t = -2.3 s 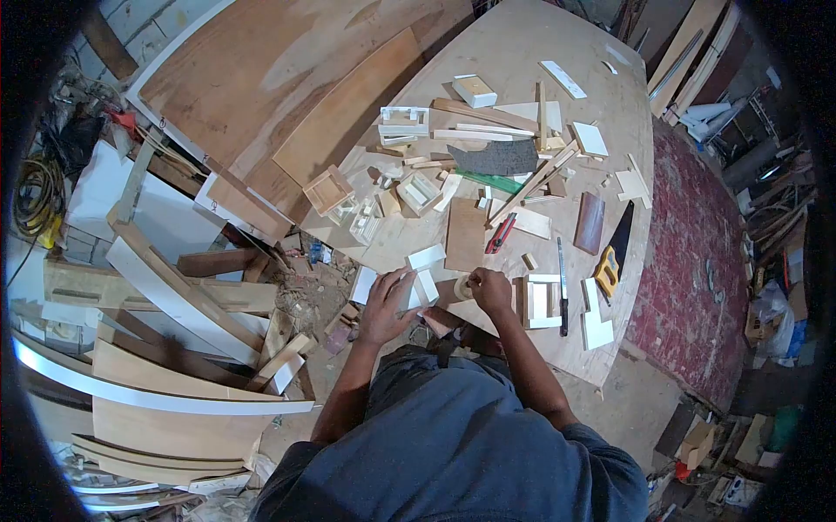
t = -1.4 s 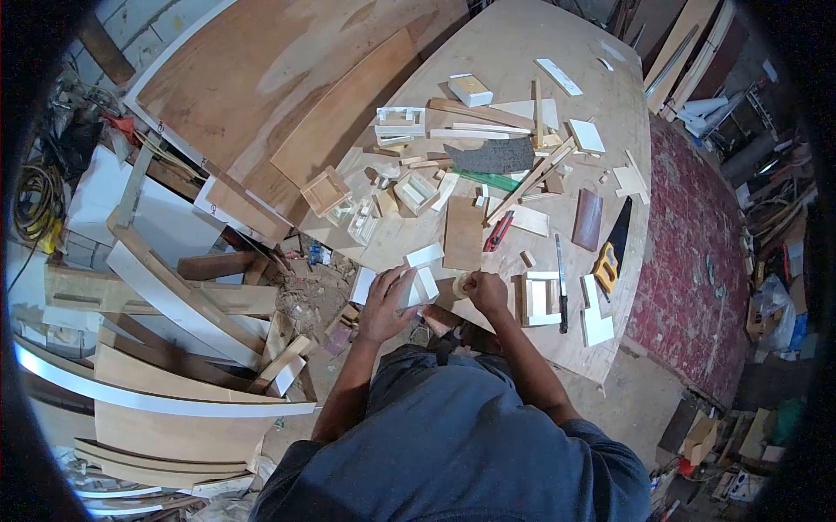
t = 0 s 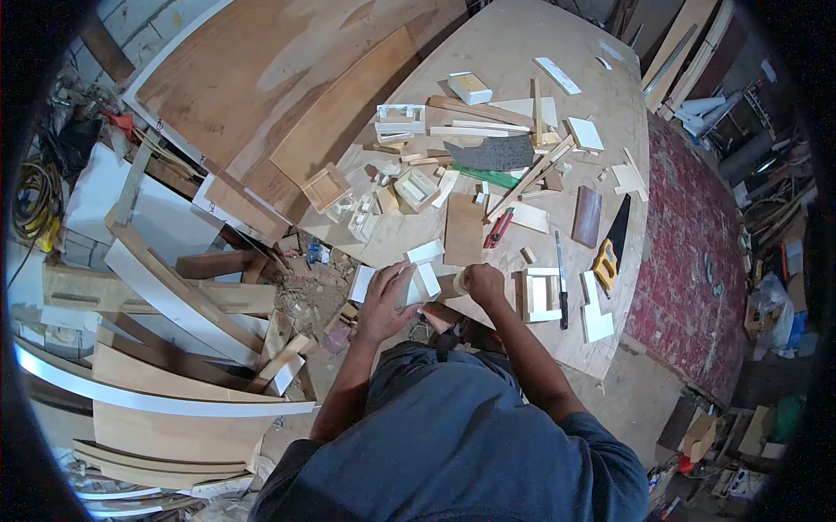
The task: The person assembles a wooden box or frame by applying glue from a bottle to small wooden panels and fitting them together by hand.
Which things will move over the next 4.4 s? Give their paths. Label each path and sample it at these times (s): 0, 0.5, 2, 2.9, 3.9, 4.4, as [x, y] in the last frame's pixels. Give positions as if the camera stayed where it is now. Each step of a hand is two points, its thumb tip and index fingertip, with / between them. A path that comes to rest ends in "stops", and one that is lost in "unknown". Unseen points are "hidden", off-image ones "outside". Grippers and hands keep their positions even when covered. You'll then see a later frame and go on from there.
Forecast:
small white wooden box: [419, 283] [426, 282] [491, 294] [497, 303] [499, 307] [495, 318]
thin glue applicator blade: hidden [483, 275] [495, 317] [502, 329] [528, 320] [509, 330]
left hand: [417, 307]/[412, 266] [423, 304]/[416, 263] [488, 326]/[474, 264] [497, 332]/[485, 270] [495, 333]/[498, 276] [494, 350]/[506, 296]
right hand: [470, 275]/[471, 275] [492, 276]/[491, 272] [514, 325]/[512, 318] [528, 337]/[528, 329] [538, 326]/[536, 319] [525, 321]/[520, 313]

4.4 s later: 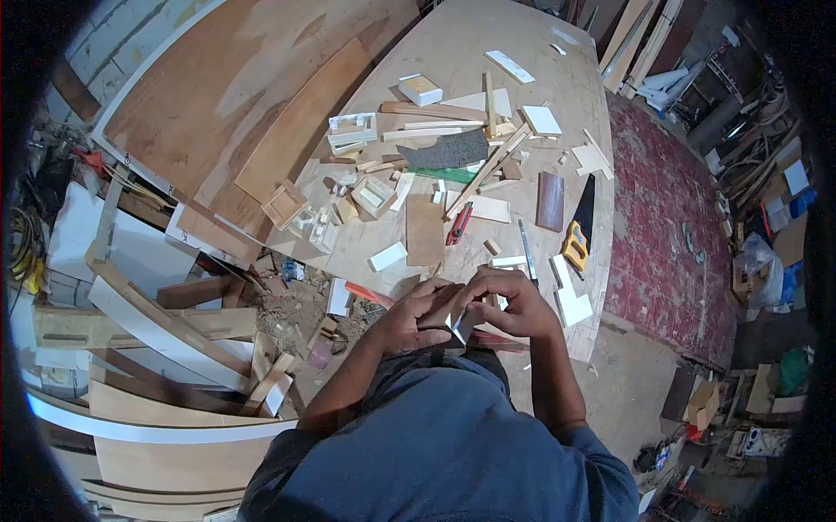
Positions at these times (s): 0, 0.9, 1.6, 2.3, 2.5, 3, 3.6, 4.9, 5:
small white wooden box: [447, 311] [456, 300] [470, 310] [465, 310] [474, 299] [483, 297] [484, 295] [355, 228] [355, 229]
thin glue applicator blade: [458, 320] [472, 324] [476, 333] [485, 317] [514, 307] [520, 314] [515, 313] [525, 314] [526, 313]
left hand: [448, 342]/[457, 287] [459, 333]/[449, 269] [467, 344]/[468, 281] [474, 335]/[474, 293] [478, 324]/[476, 286] [485, 324]/[481, 271] [485, 318]/[476, 268] [368, 251]/[366, 230] [366, 253]/[366, 233]
right hand: [475, 309]/[467, 302] [490, 326]/[493, 319] [492, 338]/[494, 330] [502, 319]/[502, 315] [531, 312]/[530, 306] [538, 315]/[539, 311] [525, 321]/[529, 316] [529, 323]/[536, 313] [530, 321]/[537, 311]

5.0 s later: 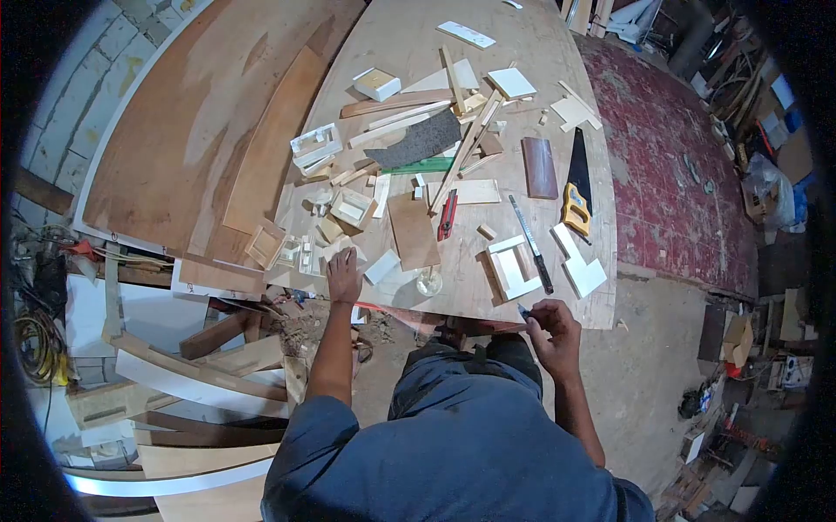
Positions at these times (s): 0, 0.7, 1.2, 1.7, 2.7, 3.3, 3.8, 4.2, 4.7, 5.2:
small white wooden box: [340, 249] [339, 251] [338, 255] [330, 254] [331, 252] [340, 254] [340, 251] [324, 263] [338, 254] [338, 251]
thin glue applicator blade: [524, 312] [513, 308] [482, 283] [395, 287] hidden hidden hidden hidden hidden [368, 257]
left hand: [357, 270]/[352, 251] [355, 276]/[354, 254] [355, 282]/[350, 255] [342, 282]/[344, 261] [343, 282]/[343, 260] [318, 289]/[309, 285] [303, 274]/[291, 261] [287, 262]/[287, 254] [311, 247]/[321, 251] [311, 244]/[319, 246]
right hand: [530, 320]/[536, 308] [522, 319]/[521, 311] [492, 295]/[482, 294] [396, 284]/[394, 279] [356, 268]/[370, 241] [349, 257]/[368, 240] [347, 256]/[364, 251] [351, 257]/[364, 253] [368, 254]/[375, 243] [371, 244]/[377, 236]

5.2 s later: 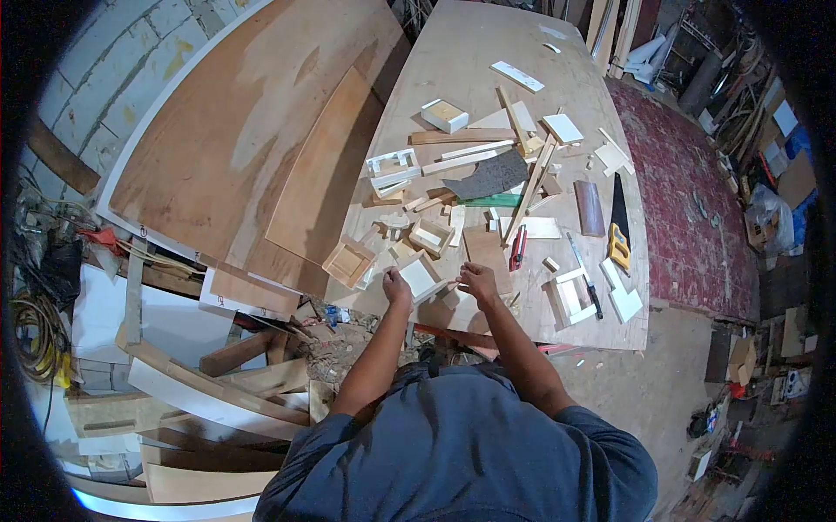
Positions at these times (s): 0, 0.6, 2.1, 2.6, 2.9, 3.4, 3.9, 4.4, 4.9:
left hand: [391, 266]/[396, 269] [441, 282]/[395, 270] [437, 276]/[389, 270] [433, 274]/[385, 272] [445, 273]/[388, 273] [433, 271]/[389, 273] [363, 292]/[338, 290] [364, 287]/[347, 273] [367, 290]/[357, 279]
right hand: [460, 270]/[462, 264] [577, 277]/[575, 264] [614, 281]/[610, 269] [580, 284]/[575, 271] [502, 294]/[493, 278] [434, 267]/[437, 264] stops

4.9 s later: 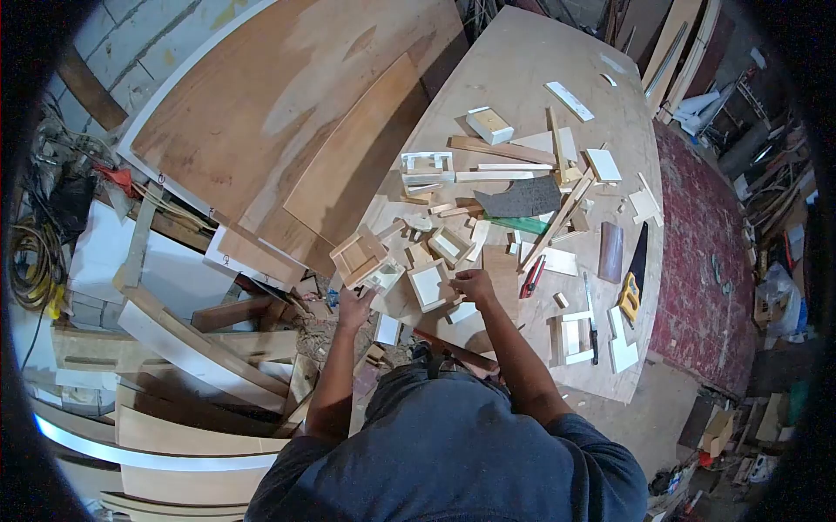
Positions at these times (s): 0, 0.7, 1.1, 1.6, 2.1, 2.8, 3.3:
thin glue applicator blade: hidden hidden hidden hidden hidden [481, 283] [614, 321]
wooden model with brown tray top: [359, 256] [416, 261] [420, 258] [429, 260] stops
left hand: [375, 288]/[367, 274] [420, 293]/[411, 278] [423, 294]/[413, 276] [426, 293]/[415, 267] [426, 294]/[415, 268] [408, 306]/[394, 269] [385, 358]/[379, 350]
right hand: [448, 283]/[455, 278] [452, 281]/[454, 283] [454, 281]/[451, 285] [460, 284]/[455, 286] [464, 285]/[460, 284] [488, 279]/[482, 275] [610, 325]/[614, 327]

